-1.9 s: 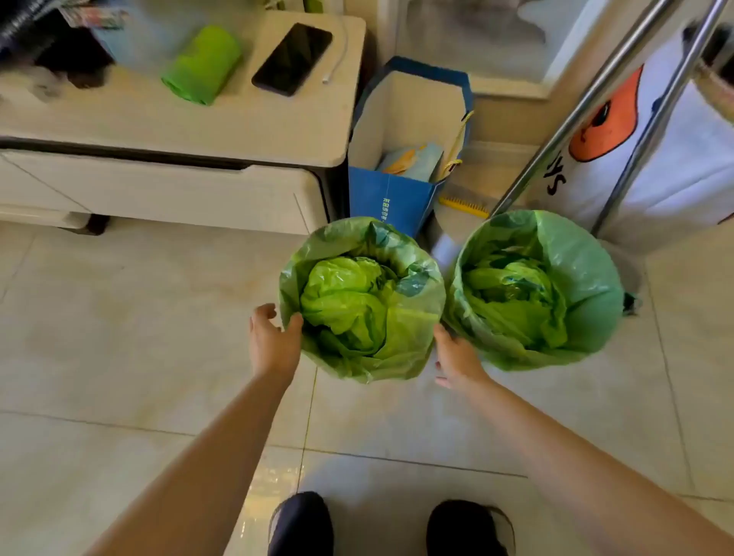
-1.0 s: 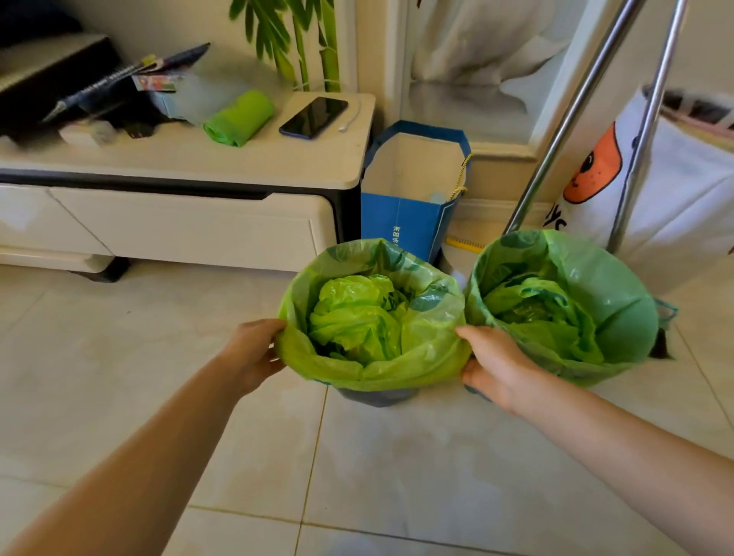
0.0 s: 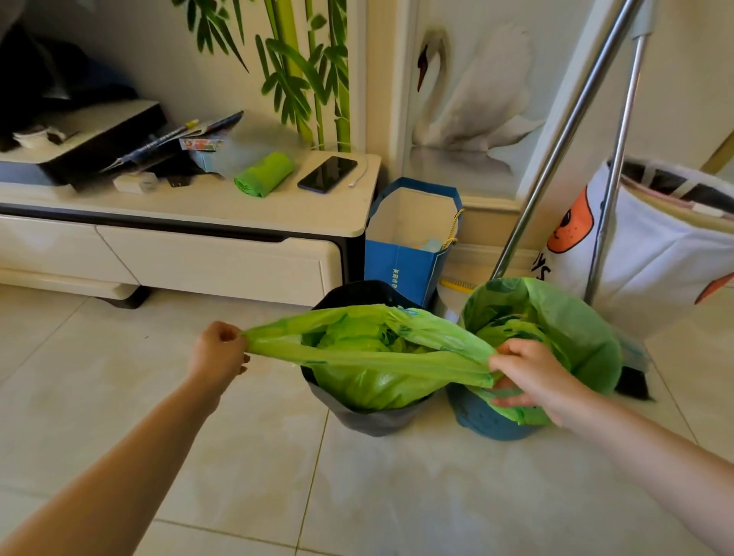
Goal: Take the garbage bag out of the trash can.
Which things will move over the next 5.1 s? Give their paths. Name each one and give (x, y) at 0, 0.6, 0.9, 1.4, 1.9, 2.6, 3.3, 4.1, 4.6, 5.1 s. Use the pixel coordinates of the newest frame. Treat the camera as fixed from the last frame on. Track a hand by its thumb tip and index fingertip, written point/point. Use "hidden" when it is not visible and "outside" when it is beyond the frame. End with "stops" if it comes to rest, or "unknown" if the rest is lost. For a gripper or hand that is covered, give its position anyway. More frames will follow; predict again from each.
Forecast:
green drawstring garbage bag: (369, 353) (372, 340) (368, 326) (382, 285) (449, 350) (398, 540) (386, 497) (391, 496) (424, 484) (424, 484)
green drawstring garbage bag with lime print: (545, 327) (545, 327) (545, 327) (545, 327) (545, 327) (545, 327) (545, 327) (545, 327) (545, 327) (535, 351)
left hand: (240, 341)/(241, 336) (265, 304)/(277, 301) (256, 281)/(269, 274) (219, 168)/(236, 157) (52, 27)/(91, 8) (158, 423)/(170, 425) (206, 436)/(219, 418) (307, 477)/(320, 465) (425, 390)/(430, 401) (470, 335)/(462, 350)
right hand: (488, 369)/(485, 367) (465, 306)/(454, 299) (483, 264)/(464, 257) (525, 161)/(503, 137) (723, 64)/(707, 4) (554, 406)/(547, 411) (531, 437)/(518, 439) (517, 430)/(512, 432) (590, 384)/(584, 391) (630, 359)/(625, 377)

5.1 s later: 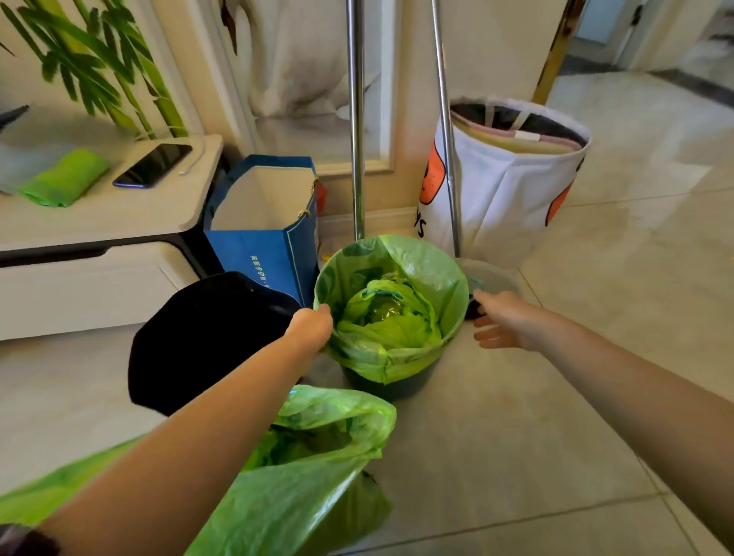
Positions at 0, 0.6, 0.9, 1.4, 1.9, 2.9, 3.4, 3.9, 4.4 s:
green drawstring garbage bag with lime print: (390, 307) (398, 305) (407, 299) (409, 300) (413, 300) (414, 297) (427, 288) (498, 259) outside
left hand: (322, 307)/(323, 324) (326, 312)/(333, 313) (347, 304)/(336, 298) (300, 286)/(299, 284) (301, 247)/(301, 231) (263, 220)/(261, 213) (288, 186)/(296, 187) outside/(233, 4) (332, 29)/(349, 42)
right hand: (473, 292)/(479, 309) (463, 289)/(468, 291) (480, 269)/(473, 269) (519, 275)/(514, 274) (527, 243)/(507, 236) (560, 173)/(535, 169) (553, 143)/(535, 145) outside unknown

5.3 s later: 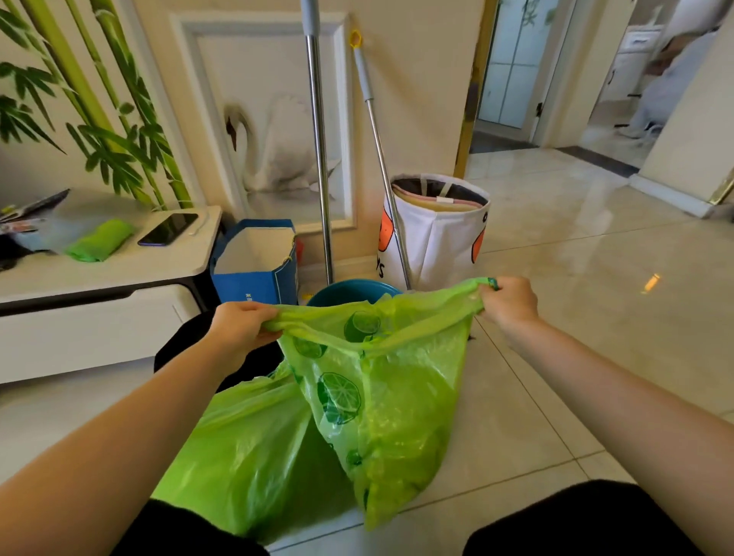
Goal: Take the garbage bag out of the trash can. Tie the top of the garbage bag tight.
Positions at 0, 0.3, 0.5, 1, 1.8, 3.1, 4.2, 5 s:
green drawstring garbage bag with lime print: (384, 390) (382, 439) (384, 450) (384, 461) (390, 461) (376, 479) (399, 491) (395, 479)
left hand: (275, 312)/(276, 315) (284, 374)/(285, 377) (293, 376)/(293, 373) (280, 384)/(276, 385) (305, 333)/(303, 345) (371, 304)/(395, 295) (421, 369)/(401, 383) (397, 358)/(395, 365)
right hand: (484, 289)/(483, 302) (473, 362)/(474, 364) (483, 394)/(483, 390) (480, 403)/(491, 400) (475, 340)/(474, 338) (390, 301)/(394, 286) (422, 270)/(417, 256) (429, 267)/(424, 259)

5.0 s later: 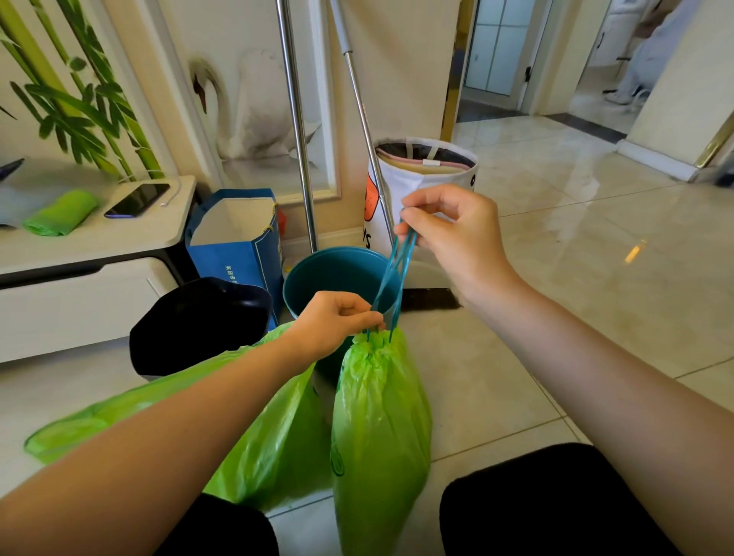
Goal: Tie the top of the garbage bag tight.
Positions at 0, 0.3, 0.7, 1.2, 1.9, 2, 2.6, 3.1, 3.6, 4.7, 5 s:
green drawstring garbage bag with lime print: (381, 436) (380, 436) (375, 445) (382, 462) (378, 453) (378, 450) (395, 449) (398, 451) (387, 446) (360, 446) (363, 435)
left hand: (381, 316)/(380, 325) (372, 307)/(373, 318) (375, 322)/(375, 337) (409, 353)/(372, 359) (387, 324)/(393, 343) (382, 318)/(393, 334) (378, 321)/(391, 331) (364, 340)/(352, 345) (357, 331)/(357, 324) (364, 329)/(352, 327) (339, 308)/(341, 312)
right hand: (413, 214)/(406, 205) (428, 217)/(427, 209) (403, 214)/(395, 210) (400, 222)/(393, 216) (393, 315)/(409, 340) (397, 307)/(411, 333) (401, 329)/(388, 330) (372, 346)/(362, 340) (373, 335)/(370, 342) (370, 319)/(369, 318) (383, 301)/(387, 320)

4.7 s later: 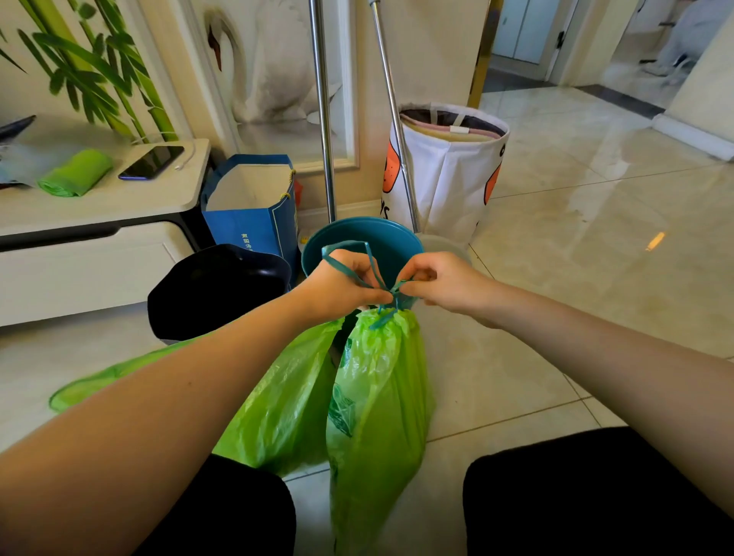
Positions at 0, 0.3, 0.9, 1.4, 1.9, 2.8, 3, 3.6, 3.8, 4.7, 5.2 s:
green drawstring garbage bag: (279, 407) (279, 407) (279, 407) (279, 407) (279, 407) (200, 382) (198, 385) (206, 386) (204, 384) (171, 429) (187, 411)
green drawstring garbage bag with lime print: (378, 418) (381, 407) (385, 410) (408, 370) (426, 362) (401, 376) stops
left hand: (392, 299)/(380, 297) (366, 276)/(367, 281) (314, 306)/(307, 317) (340, 245)/(340, 257) (337, 273)/(337, 279) (200, 334)/(207, 335) (200, 356)/(194, 351) (177, 376)/(182, 372) (178, 374)/(182, 372) (199, 394)/(191, 396) (190, 380)/(189, 378)
right hand: (398, 289)/(398, 288) (413, 271)/(417, 291) (456, 276)/(466, 291) (519, 216)/(516, 228) (486, 252)/(484, 269) (315, 296)/(317, 297) (303, 300)/(306, 302) (277, 319)/(273, 308) (277, 311)/(272, 311) (274, 302)/(271, 309) (270, 296)/(270, 300)

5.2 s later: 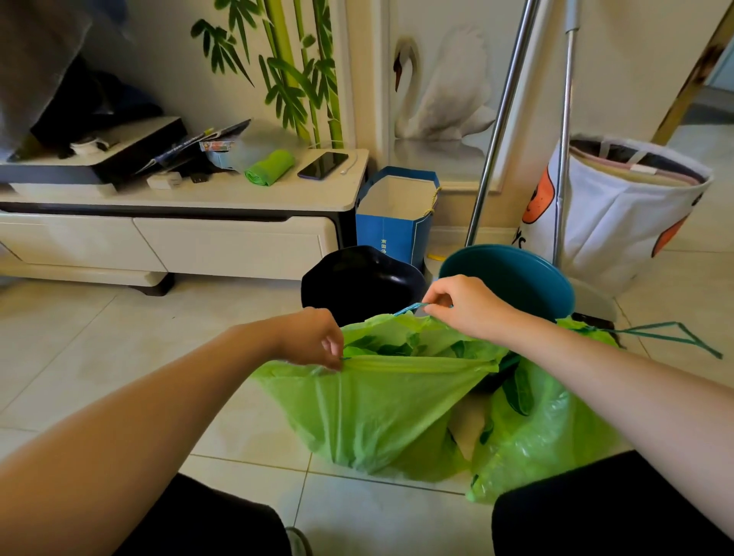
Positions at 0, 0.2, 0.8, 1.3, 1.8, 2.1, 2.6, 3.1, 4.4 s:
green drawstring garbage bag: (373, 395) (375, 390) (368, 396) (354, 412) (356, 414) (361, 415) (385, 399) (398, 404) (384, 405)
left hand: (342, 362)/(338, 360) (329, 349)/(332, 349) (308, 346)/(319, 342) (338, 260)/(339, 260) (349, 240)/(353, 236) (350, 287)/(356, 269) (408, 298)/(395, 310) (397, 319)/(380, 335) (382, 321)/(390, 332)
right hand: (423, 307)/(421, 310) (418, 293)/(415, 298) (404, 286)/(402, 292) (369, 208)/(364, 214) (357, 247)/(350, 250) (358, 253)/(356, 256) (356, 185)/(347, 193) (390, 187)/(383, 194) (416, 201)/(407, 205)

